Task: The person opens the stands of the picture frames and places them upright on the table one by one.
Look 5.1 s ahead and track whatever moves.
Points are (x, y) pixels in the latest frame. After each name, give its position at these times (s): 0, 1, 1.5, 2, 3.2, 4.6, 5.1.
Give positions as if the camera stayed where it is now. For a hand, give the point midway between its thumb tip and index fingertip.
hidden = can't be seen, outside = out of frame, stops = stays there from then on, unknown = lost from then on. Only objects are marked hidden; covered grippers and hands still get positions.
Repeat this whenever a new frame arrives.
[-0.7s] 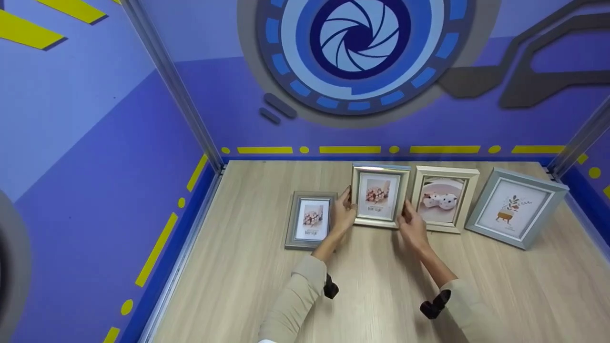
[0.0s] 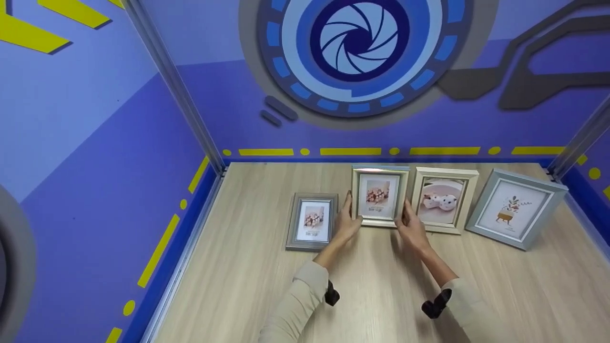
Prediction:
small gray picture frame: (313, 222) (313, 222) (313, 222) (316, 226) (318, 208) (375, 215) (380, 217)
left hand: (357, 207) (316, 219) (297, 228) (298, 233) (303, 213) (377, 245) (378, 256)
right hand: (405, 211) (360, 241) (344, 237) (342, 238) (345, 223) unknown

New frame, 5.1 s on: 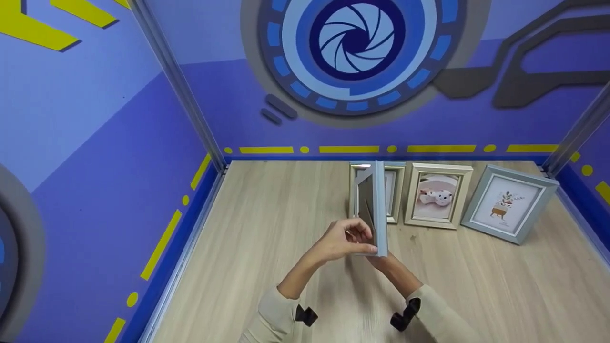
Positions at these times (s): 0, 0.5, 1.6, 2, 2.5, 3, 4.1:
small gray picture frame: (376, 209) (377, 208) (348, 210) (328, 214) (308, 210) (304, 198) (308, 198)
left hand: (374, 247) (354, 229) (330, 207) (310, 215) (288, 214) (282, 201) (288, 201)

